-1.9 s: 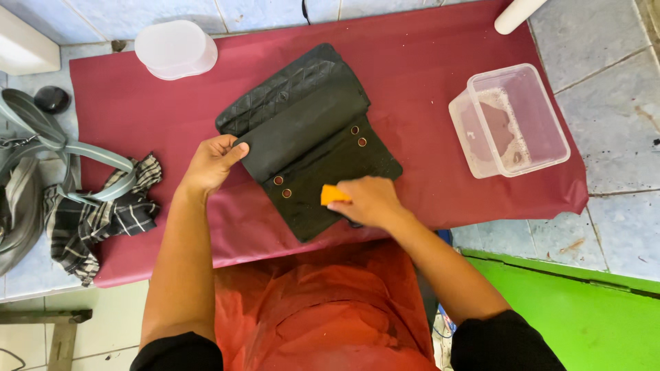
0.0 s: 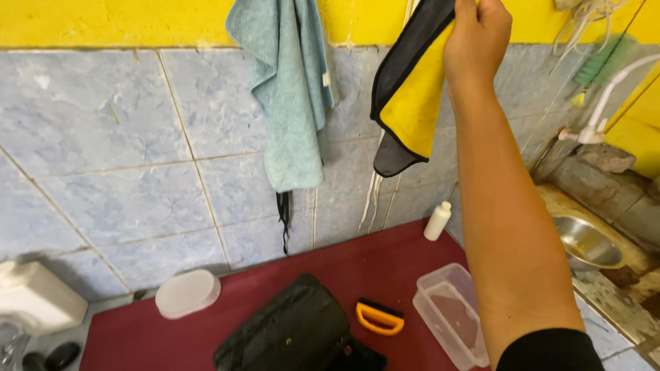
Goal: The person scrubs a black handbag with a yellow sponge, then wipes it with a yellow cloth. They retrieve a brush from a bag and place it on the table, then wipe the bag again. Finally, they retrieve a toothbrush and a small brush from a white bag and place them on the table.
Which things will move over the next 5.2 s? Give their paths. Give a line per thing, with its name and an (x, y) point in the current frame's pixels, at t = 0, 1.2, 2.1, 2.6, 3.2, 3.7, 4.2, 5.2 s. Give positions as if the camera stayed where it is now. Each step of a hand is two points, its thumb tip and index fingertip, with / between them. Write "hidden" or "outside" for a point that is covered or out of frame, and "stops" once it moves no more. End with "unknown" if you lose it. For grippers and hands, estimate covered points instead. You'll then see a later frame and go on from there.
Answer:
black leather handbag: (299, 338) (299, 338) (299, 338) (299, 338) (299, 338) (299, 338) (299, 338) (287, 346)
yellow and gray cloth: (415, 88) outside outside (310, 357) (298, 347) outside outside outside
left hand: (253, 365)/(253, 350) outside outside (217, 361)/(221, 359) (221, 336)/(227, 319) outside outside outside
right hand: outside/(484, 36) (396, 362)/(389, 352) outside/(351, 357) (396, 316)/(419, 324) (377, 273)/(362, 277) outside outside outside

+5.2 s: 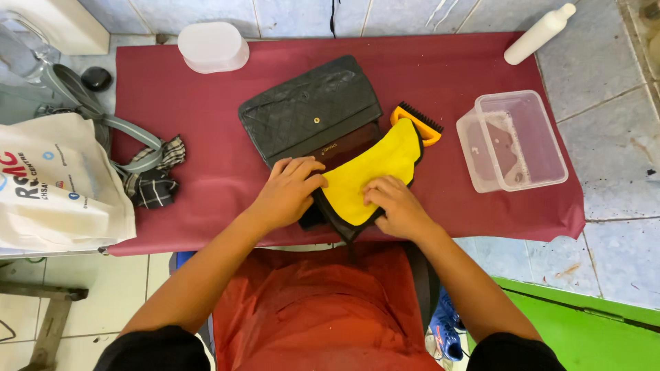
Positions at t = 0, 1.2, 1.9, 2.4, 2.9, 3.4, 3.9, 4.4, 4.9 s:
black leather handbag: (318, 129) (319, 136) (323, 135) (323, 141) (323, 140) (324, 135) (330, 136) stops
yellow and gray cloth: (369, 177) (328, 179) (340, 170) (387, 150) (373, 172) (388, 173) (388, 168) (336, 161) (328, 171)
left hand: (310, 203)/(323, 191) (284, 153)/(276, 149) (283, 152)/(276, 149) (283, 155)/(277, 154) (284, 152)/(276, 152) (281, 147)/(274, 148) (284, 124)/(279, 122) stops
right hand: (379, 219)/(367, 210) (302, 225)/(283, 188) (327, 210)/(304, 186) (358, 179)/(351, 160) (362, 222)/(347, 207) (364, 216)/(346, 185) (361, 201)/(353, 170) (317, 191)/(299, 165) (307, 218)/(277, 189)

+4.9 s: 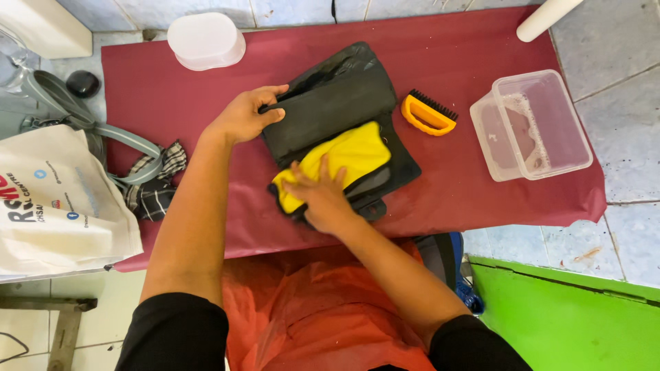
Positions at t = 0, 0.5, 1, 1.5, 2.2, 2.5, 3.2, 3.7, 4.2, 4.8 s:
black leather handbag: (338, 126) (337, 131) (336, 134) (336, 135) (337, 135) (336, 136) (329, 136) (325, 127) (325, 127) (331, 128)
yellow and gray cloth: (335, 167) (364, 170) (391, 162) (394, 152) (403, 152) (399, 188) (461, 132) (332, 160) (338, 158) (374, 143)
left hand: (285, 120)/(279, 121) (286, 120)/(281, 121) (285, 120)/(282, 123) (286, 124)/(282, 124) (288, 123)/(284, 124) (287, 127)/(282, 120) (318, 211)/(319, 202) (315, 213)/(316, 213) (285, 187)/(279, 184) (319, 146)/(306, 116)
right hand: (316, 217)/(283, 189) (334, 221)/(316, 189) (358, 209)/(348, 173) (370, 182)/(360, 145) (380, 188)/(367, 153) (388, 228)/(373, 222) (438, 164)/(448, 156) (321, 204)/(294, 175) (315, 195)/(295, 170) (356, 182)/(349, 148)

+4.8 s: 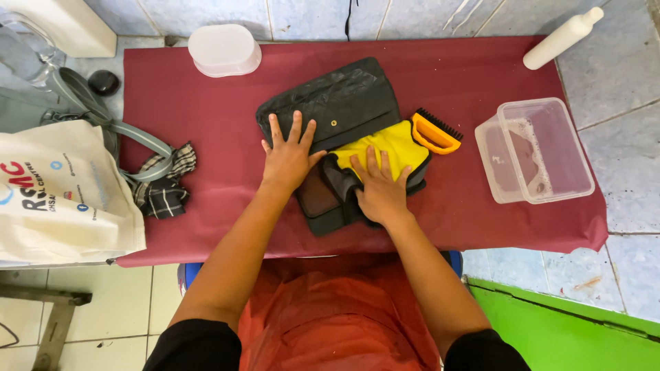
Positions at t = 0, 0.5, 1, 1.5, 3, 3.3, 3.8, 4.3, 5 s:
yellow and gray cloth: (379, 160) (360, 162) (331, 190) (356, 170) (334, 155) stops
clear glass mug: (26, 54) (26, 54) (26, 54) (26, 54) outside outside (284, 195) (299, 194) (275, 192)
left hand: (326, 159)/(315, 129) (317, 148)/(311, 132) (323, 153)/(313, 133) (316, 157)/(307, 133) (3, 26)/outside outside (268, 249)/(208, 128) (278, 246)/(322, 201) (192, 262)/(288, 184)
right hand: (360, 196)/(354, 163) (345, 193)/(330, 160) (317, 245)/(292, 222) (333, 198)/(319, 165) (343, 194)/(334, 185) (338, 227)/(326, 184) (324, 200)/(325, 169) (324, 211)/(321, 184) (330, 213)/(329, 185)

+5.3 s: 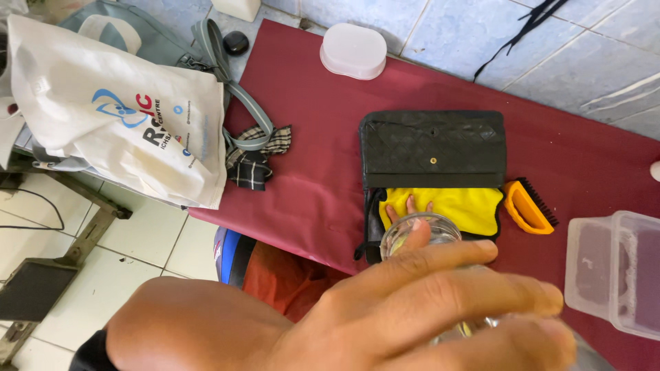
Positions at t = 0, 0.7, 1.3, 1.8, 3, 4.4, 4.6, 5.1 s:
black leather handbag: (433, 182) (433, 182) (433, 182) (433, 182) (445, 190) (438, 191) (433, 187) (440, 183)
yellow and gray cloth: (438, 213) (438, 213) (438, 213) (438, 213) (435, 213) (479, 260) (487, 252) (425, 215)
clear glass mug: (438, 268) (299, 49) outside (267, 5) stops
right hand: (388, 245)/(399, 217) (379, 258)/(388, 215) (374, 264)/(386, 220) (376, 260)/(394, 214) (393, 236)/(387, 204) (457, 296)/(460, 270) (449, 277)/(460, 253) (377, 249)/(378, 214)

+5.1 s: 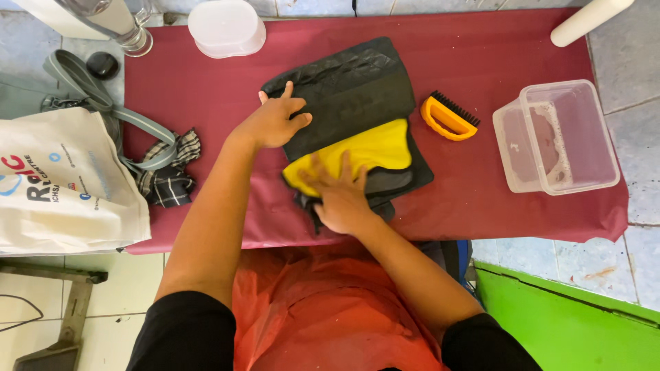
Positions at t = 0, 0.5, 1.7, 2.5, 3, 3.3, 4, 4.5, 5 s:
black leather handbag: (349, 126) (349, 132) (346, 141) (322, 133) stops
yellow and gray cloth: (351, 162) (365, 178) (533, 171) (451, 161) stops
white tote bag with logo: (62, 183) (62, 183) (62, 183) (19, 184) (31, 178) (152, 177) (291, 176) (289, 167) (288, 181)
left hand: (312, 125)/(302, 136) (311, 127)/(302, 137) (329, 207)/(340, 189) outside outside (208, 116)/(204, 141) (290, 203)/(283, 198) (263, 244)/(262, 250) (243, 257)/(246, 257)
right hand: (321, 211)/(309, 179) (350, 228)/(330, 197) (544, 185)/(586, 160) (386, 184)/(422, 152) (385, 184)/(418, 154) (385, 183)/(417, 155) (369, 164)/(362, 172) (267, 228)/(255, 231) (250, 199)/(259, 197)

